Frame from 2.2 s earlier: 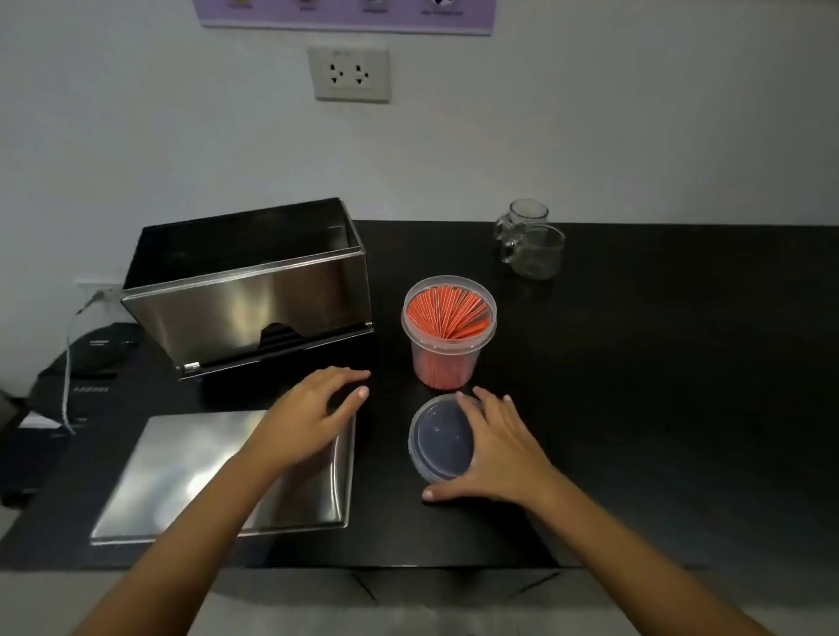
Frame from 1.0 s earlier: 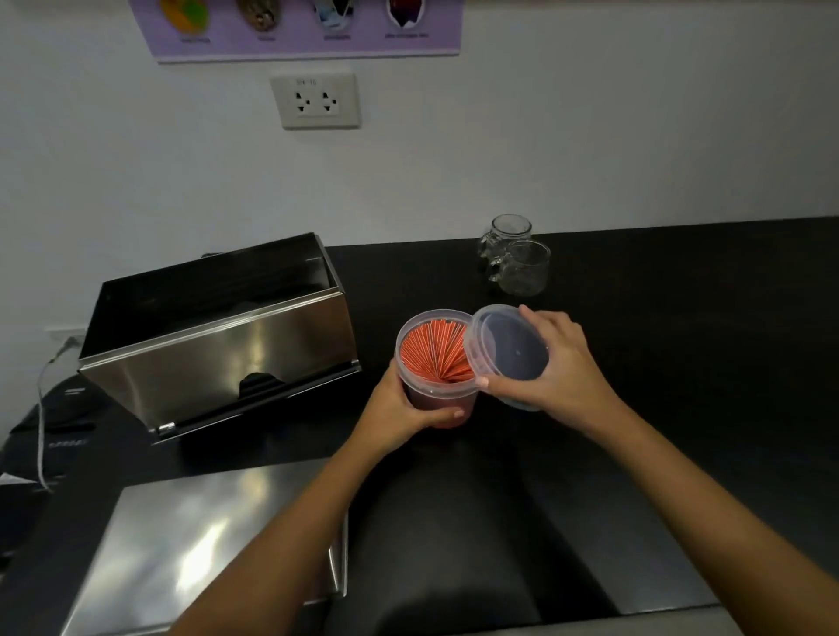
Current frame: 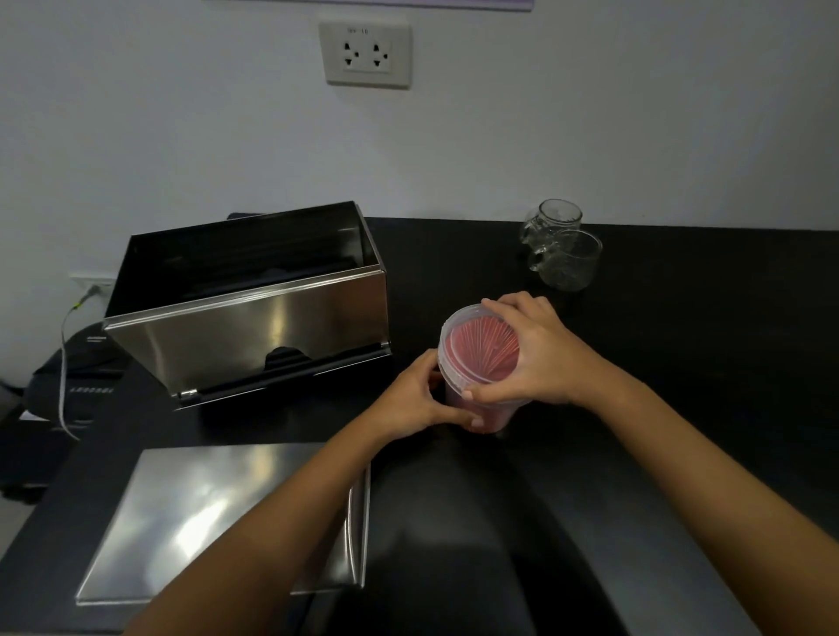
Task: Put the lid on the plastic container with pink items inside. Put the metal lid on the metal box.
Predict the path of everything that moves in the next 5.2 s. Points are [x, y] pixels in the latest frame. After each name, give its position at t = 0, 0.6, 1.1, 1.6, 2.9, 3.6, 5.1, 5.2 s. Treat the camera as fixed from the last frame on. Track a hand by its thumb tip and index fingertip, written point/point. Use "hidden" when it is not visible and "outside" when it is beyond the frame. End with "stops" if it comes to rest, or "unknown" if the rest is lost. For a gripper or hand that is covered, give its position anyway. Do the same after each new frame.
left hand: [476, 422]/[465, 351] [477, 422]/[464, 350] [478, 420]/[463, 350] [478, 421]/[462, 353] [482, 424]/[469, 353] [485, 425]/[470, 355] [151, 535]/[126, 470] [151, 529]/[125, 470]
right hand: [465, 397]/[477, 293] [484, 399]/[475, 297] [479, 401]/[486, 299] [482, 398]/[486, 296] [483, 408]/[482, 295] [481, 407]/[486, 290] [340, 486]/[364, 437] [345, 487]/[378, 441]

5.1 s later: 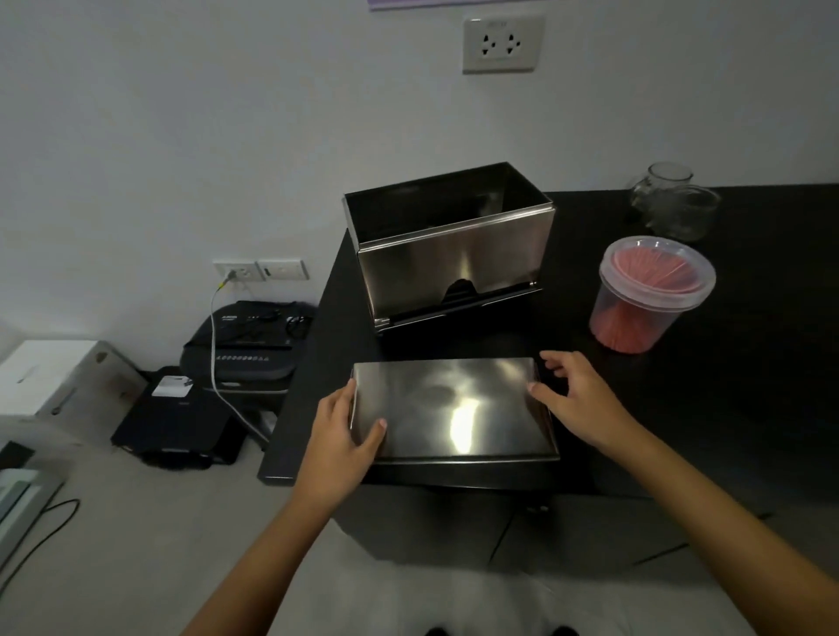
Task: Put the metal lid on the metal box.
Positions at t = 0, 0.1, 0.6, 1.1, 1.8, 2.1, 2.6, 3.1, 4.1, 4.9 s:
rectangular metal lid: [452, 409] [452, 409] [455, 407] [451, 403] [446, 404] [451, 401] [453, 390] [449, 377] [454, 172] [451, 177]
left hand: [384, 418]/[353, 373] [379, 416]/[348, 375] [393, 398]/[352, 363] [393, 396]/[356, 361] [396, 397]/[361, 366] [395, 396]/[362, 367] [383, 396]/[355, 372] [369, 385]/[359, 371] [343, 177]/[348, 178] [368, 173]/[360, 197]
right hand: [527, 384]/[535, 351] [529, 387]/[544, 357] [516, 387]/[538, 372] [509, 365]/[530, 346] [504, 367]/[541, 366] [501, 366]/[541, 364] [523, 345]/[515, 352] [513, 331]/[506, 327] [523, 116]/[526, 130] [500, 129]/[504, 147]

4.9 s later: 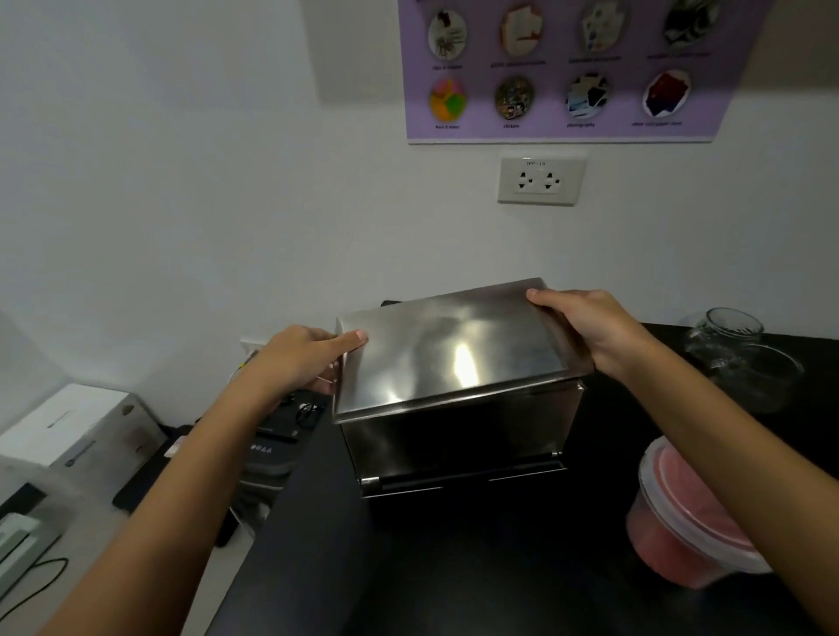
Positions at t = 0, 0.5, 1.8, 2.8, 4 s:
left hand: [366, 328]/[359, 345] [375, 330]/[356, 352] [376, 334]/[349, 365] [344, 385]/[358, 372] [329, 378]/[351, 370]
right hand: [522, 291]/[527, 305] [521, 291]/[523, 303] [521, 306]/[527, 326] [550, 349]/[538, 361] [564, 356]/[546, 353]

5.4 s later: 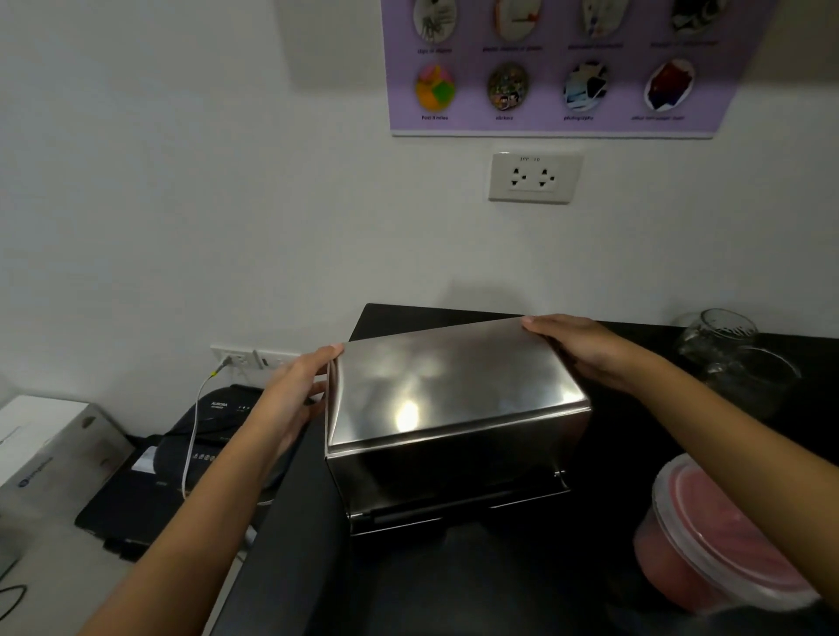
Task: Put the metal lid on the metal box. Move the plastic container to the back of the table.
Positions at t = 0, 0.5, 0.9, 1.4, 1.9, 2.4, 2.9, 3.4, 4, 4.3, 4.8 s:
round translucent plastic lid: [732, 527] [732, 527] [732, 527] [732, 527] [732, 527] [717, 510] [708, 433] [671, 354] [654, 312] [649, 305] [647, 298]
clear plastic container of pink sticks: [713, 544] [713, 544] [713, 544] [713, 544] [713, 544] [719, 537] [703, 459] [666, 377] [648, 335] [643, 328] [640, 321]
left hand: [341, 344]/[350, 356] [350, 303]/[355, 291] [519, 336]/[530, 313] [689, 489]/[677, 440] [709, 623]/[642, 508] [740, 604]/[661, 472] [706, 492]/[664, 399] [678, 397]/[629, 358] [647, 346]/[620, 328] [639, 339]/[619, 322] [637, 332]/[612, 316]
right hand: [518, 321]/[514, 331] [557, 329]/[551, 327] [737, 348]/[718, 333] outside [831, 582]/[800, 530] [734, 619]/[715, 515] [704, 520]/[710, 449] [674, 420]/[683, 383] [649, 362]/[662, 336] [643, 354]/[658, 327] [639, 348]/[657, 323]

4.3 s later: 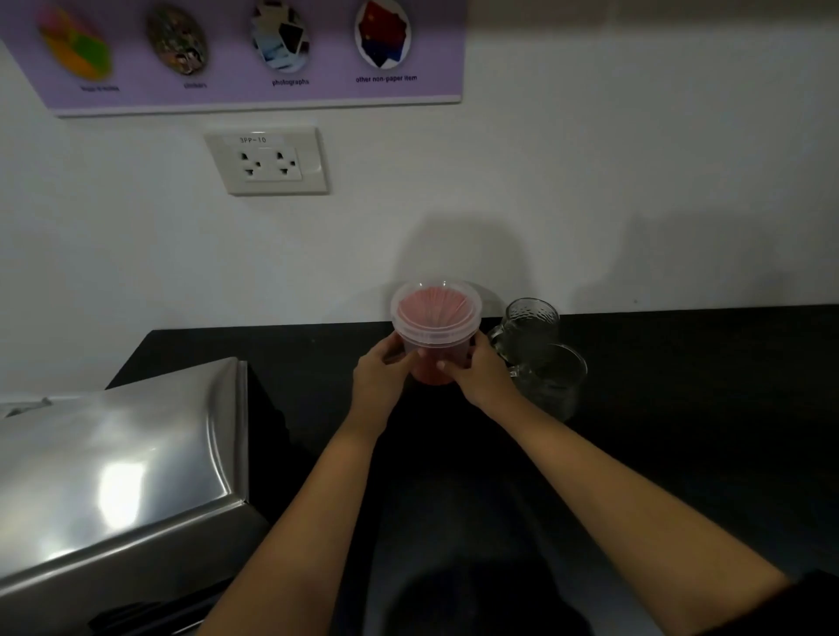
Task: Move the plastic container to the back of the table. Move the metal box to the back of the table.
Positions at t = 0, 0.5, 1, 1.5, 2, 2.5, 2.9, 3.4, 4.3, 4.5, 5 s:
rectangular metal lid: [111, 475] [111, 475] [111, 475] [111, 475] [111, 475] [111, 475] [111, 475] [101, 461] [227, 349] [238, 331] [256, 299]
stainless steel dispenser box: [126, 538] [126, 538] [126, 538] [126, 538] [126, 538] [126, 538] [118, 523] [128, 528] [232, 406] [243, 384] [259, 350]
left hand: [424, 349]/[411, 328] [425, 341]/[409, 321] [419, 337]/[408, 320] [423, 399]/[414, 369] [389, 546]/[388, 499] outside outside outside [126, 456]/[149, 416] [140, 428]/[167, 389] [169, 387]/[190, 351]
right hand: [436, 364]/[460, 327] [438, 356]/[465, 321] [435, 351]/[462, 319] [455, 390]/[484, 356] [445, 457]/[468, 407] [319, 493]/[341, 443] [195, 585]/[273, 455] [149, 584]/[265, 444] [271, 438]/[319, 391] [278, 414]/[329, 372] [294, 376]/[342, 349]

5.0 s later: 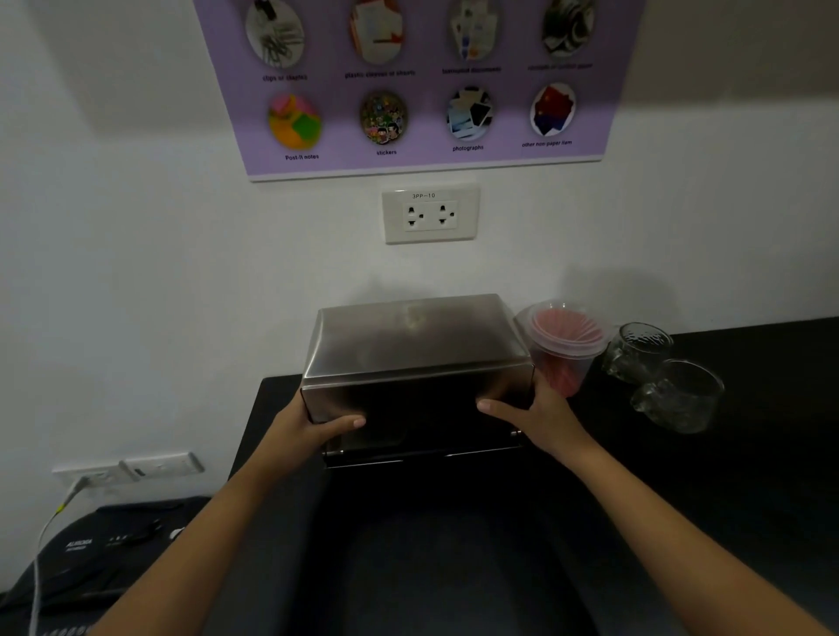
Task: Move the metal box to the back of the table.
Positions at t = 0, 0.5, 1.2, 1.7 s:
rectangular metal lid: [416, 337] [420, 323] stops
stainless steel dispenser box: [418, 386] [421, 370] stops
left hand: [363, 425]/[344, 393] [368, 407]/[343, 385] [369, 403]/[343, 377] [371, 401]/[340, 364]
right hand: [479, 405]/[497, 379] [479, 388]/[497, 356] stops

